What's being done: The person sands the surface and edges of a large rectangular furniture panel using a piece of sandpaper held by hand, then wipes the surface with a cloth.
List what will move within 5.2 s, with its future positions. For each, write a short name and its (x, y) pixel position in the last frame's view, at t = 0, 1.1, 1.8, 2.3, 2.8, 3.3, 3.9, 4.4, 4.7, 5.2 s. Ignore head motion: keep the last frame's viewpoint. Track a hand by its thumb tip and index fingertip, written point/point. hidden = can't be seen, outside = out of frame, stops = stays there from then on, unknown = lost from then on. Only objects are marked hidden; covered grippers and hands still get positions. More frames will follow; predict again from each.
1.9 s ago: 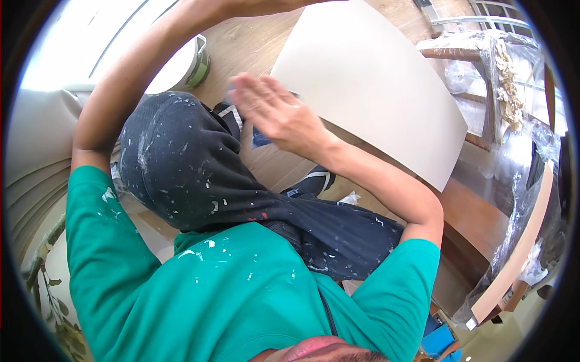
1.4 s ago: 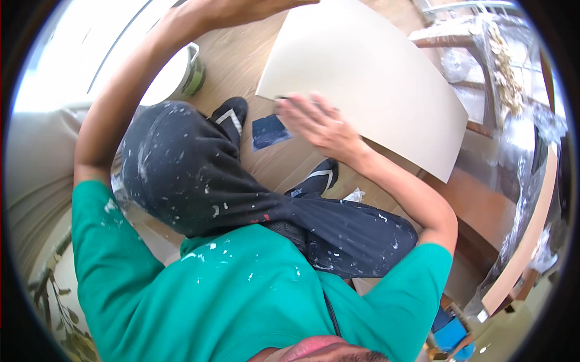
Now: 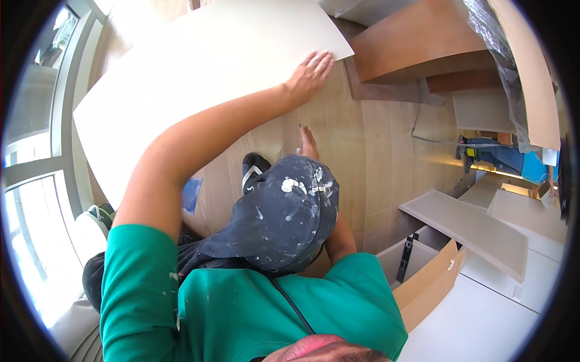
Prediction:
folded gray piece of sandpaper: hidden hidden (298, 140) (345, 140) (305, 148) (320, 61) (315, 68) (326, 48) (310, 70) (307, 77)
left hand: (312, 80)/(331, 59) (87, 135)/(107, 116) (304, 137)/(329, 105) (304, 85)/(316, 53) (300, 66)/(301, 36) (296, 55)/(302, 35) (292, 55)/(297, 35) (294, 56)/(298, 34) (292, 51)/(297, 25) (292, 51)/(299, 25)
right hand: (302, 149)/(305, 128) (311, 82)/(304, 96) (296, 148)/(307, 144) (346, 146)/(349, 133) (297, 176)/(306, 149) (309, 76)/(324, 57) (302, 88)/(318, 65) (338, 64)/(330, 42) (330, 86)/(313, 65) (327, 93)/(308, 75)

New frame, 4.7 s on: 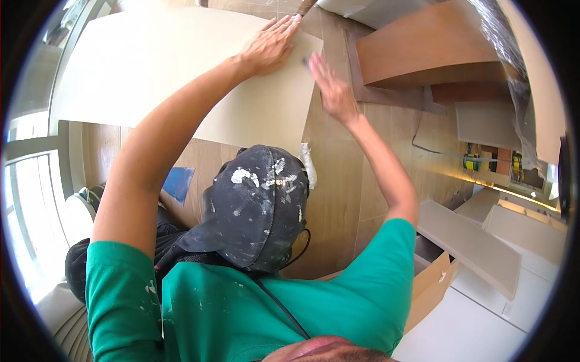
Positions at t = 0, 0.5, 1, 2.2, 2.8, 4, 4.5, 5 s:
folded gray piece of sandpaper: (309, 63) (305, 71) (312, 53) (293, 93) (284, 153) (299, 154) (297, 129) (294, 102)
left hand: (291, 42)/(298, 17) (291, 43)/(301, 16) (291, 45)/(301, 17) (286, 42)/(293, 16) (286, 41)/(298, 17) (302, 62)/(316, 37) (280, 54)/(291, 27) (274, 51)/(286, 26)
right hand: (329, 81)/(313, 59) (325, 89)/(307, 68) (331, 75)/(316, 50) (312, 114)/(296, 97) (301, 159)/(288, 151) (294, 171)/(302, 158) (310, 73)/(327, 51) (289, 123)/(296, 107)

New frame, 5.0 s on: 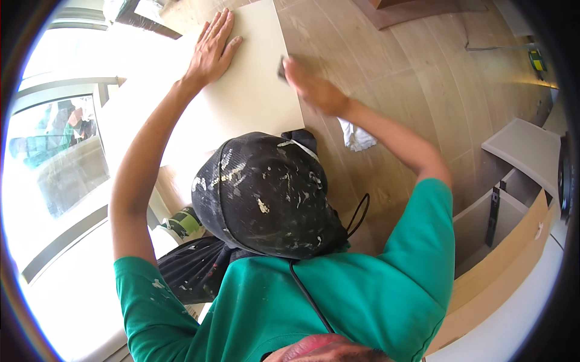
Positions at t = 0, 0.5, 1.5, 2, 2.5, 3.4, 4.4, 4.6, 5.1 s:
folded gray piece of sandpaper: (284, 70) (270, 68) (277, 60) (273, 8) (266, 5) outside (300, 29) (294, 39) (297, 15)
left hand: (239, 37)/(232, 12) (236, 38)/(231, 11) (244, 35)/(237, 10) (250, 33)/(238, 8) (249, 33)/(236, 8) (243, 11)/outside (245, 27)/(236, 14) stops
right hand: (297, 91)/(283, 74) (294, 85)/(273, 75) (315, 61)/(277, 63) (311, 20)/(272, 11) (307, 12)/(271, 2) outside (297, 39)/(288, 19) (299, 48)/(289, 29) (292, 18)/(286, 5)

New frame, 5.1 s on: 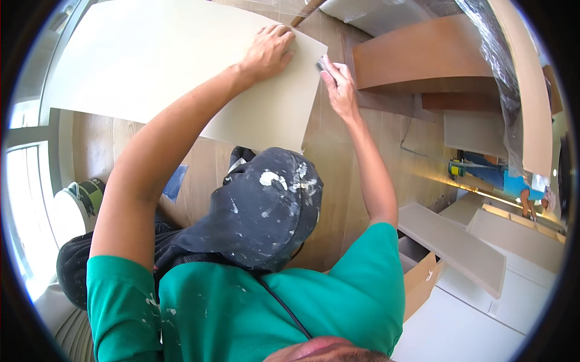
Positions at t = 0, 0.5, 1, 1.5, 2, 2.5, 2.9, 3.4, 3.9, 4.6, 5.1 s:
folded gray piece of sandpaper: (325, 67) (334, 43) (323, 54) (328, 47) (308, 92) (294, 112) (294, 112) (294, 111) (294, 111) (295, 143) (305, 113)
left hand: (289, 48)/(289, 33) (290, 46)/(290, 32) (289, 46)/(289, 30) (291, 49)/(290, 32) (291, 48)/(291, 34) (286, 47)/(288, 31) (289, 87)/(305, 67) (317, 91)/(329, 70) (286, 59)/(295, 32) stops
right hand: (321, 67)/(324, 54) (333, 49)/(335, 36) (323, 59)/(324, 44) (329, 55)/(330, 40) (313, 101)/(306, 83) (307, 123)/(294, 111) (304, 191)/(290, 181) (306, 175)/(299, 161) (302, 126)/(291, 113) (303, 160)/(290, 149) (313, 131)/(305, 117)

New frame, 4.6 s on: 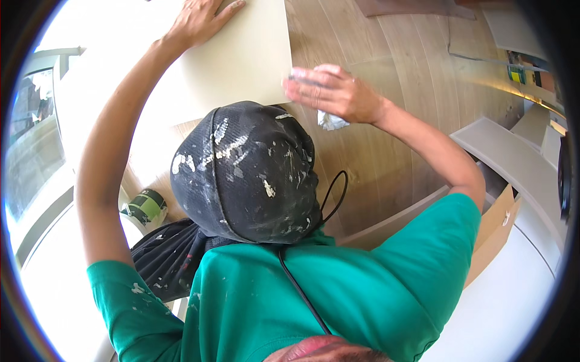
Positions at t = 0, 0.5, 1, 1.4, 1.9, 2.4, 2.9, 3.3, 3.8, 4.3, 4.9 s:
folded gray piece of sandpaper: (295, 81) (295, 43) (327, 17) (327, 39) (339, 30) (278, 65) (272, 38) (266, 17) outside (300, 140) (304, 98)
left hand: (240, 0)/outside (239, 1)/outside (263, 58)/(280, 22) (272, 100)/(301, 80) outside (226, 113)/(247, 77) unknown
right hand: (315, 97)/(291, 91) (316, 60)/(295, 48) (347, 30)/(326, 7) (346, 54)/(325, 33) (355, 45)/(340, 20) (300, 59)/(276, 51) outside (281, 41)/(270, 17) outside (318, 149)/(303, 139) (316, 115)/(308, 98)

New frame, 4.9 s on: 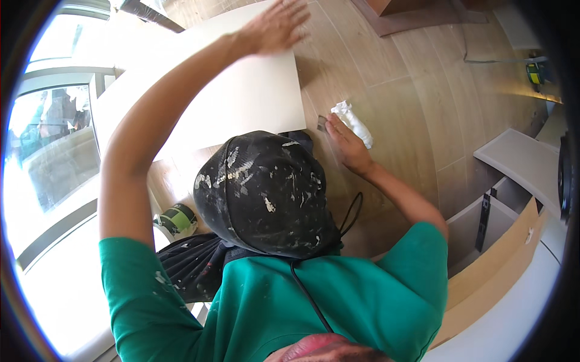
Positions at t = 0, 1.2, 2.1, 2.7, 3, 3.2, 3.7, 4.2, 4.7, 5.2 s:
large beige rectangular furniture panel: (201, 86) (201, 86) (204, 105) (257, 102) (270, 91) (262, 86) (267, 80) (266, 72) (259, 67) (259, 67)
folded gray piece of sandpaper: (324, 124) (343, 63) (380, 7) outside outside outside (175, 140) (133, 179) (125, 181) (147, 233)
left hand: (305, 43)/(308, 14) (307, 120)/(307, 89) (105, 149)/(122, 155) (137, 163)/(147, 160) (166, 159)/(176, 156) (163, 144)/(171, 146) (153, 119)/(162, 127) (158, 103)/(159, 115) (155, 98)/(162, 105) (165, 83)/(169, 77)
right hand: (336, 140)/(327, 124) (343, 60)/(335, 55) outside outside outside outside (160, 137)/(179, 113) (148, 178)/(150, 168) (141, 215)/(140, 198) (141, 240)/(156, 228)

